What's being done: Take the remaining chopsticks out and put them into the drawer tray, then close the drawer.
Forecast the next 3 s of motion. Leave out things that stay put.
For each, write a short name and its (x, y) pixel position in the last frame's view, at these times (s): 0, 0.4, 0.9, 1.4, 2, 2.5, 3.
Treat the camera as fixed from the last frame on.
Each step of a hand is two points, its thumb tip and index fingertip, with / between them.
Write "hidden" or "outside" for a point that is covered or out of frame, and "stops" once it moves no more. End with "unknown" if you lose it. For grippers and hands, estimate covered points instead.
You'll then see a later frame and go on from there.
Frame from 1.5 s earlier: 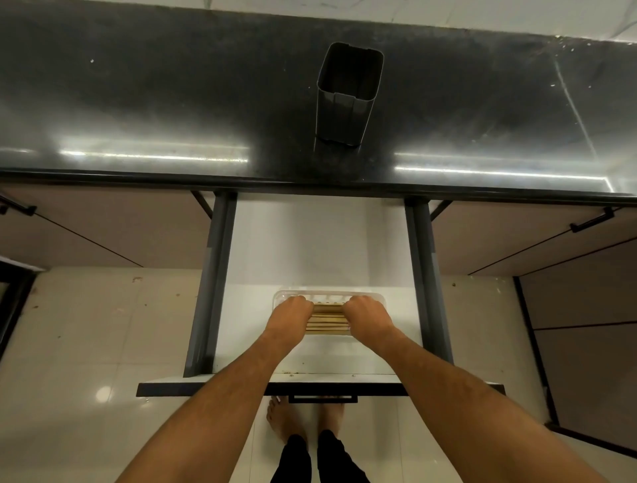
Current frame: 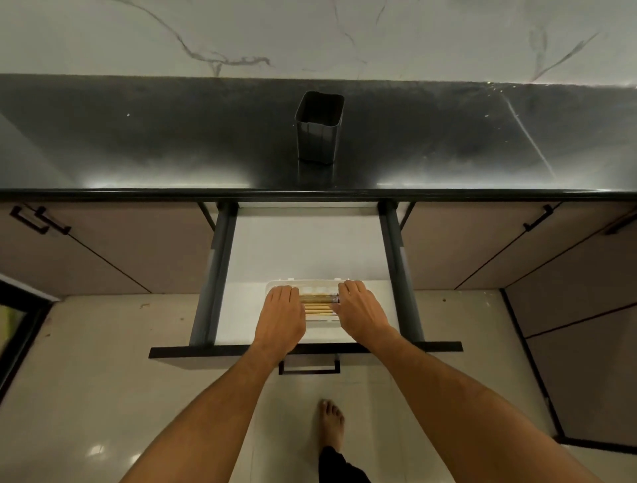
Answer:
white drawer with taupe front and black handle: (309, 283) (309, 283) (309, 283) (308, 279) (307, 246) (307, 229) (308, 229)
left hand: (305, 307)/(299, 295) (292, 364)/(292, 347) (292, 407)/(292, 394) (296, 372)/(307, 345) (301, 285)/(306, 273) (302, 238)/(305, 231) (304, 231)/(306, 227)
right hand: (331, 304)/(337, 287) (327, 360)/(340, 334) (315, 401)/(322, 387) (325, 367)/(317, 354) (317, 280)/(314, 277) (315, 243)/(311, 228) (320, 246)/(314, 238)

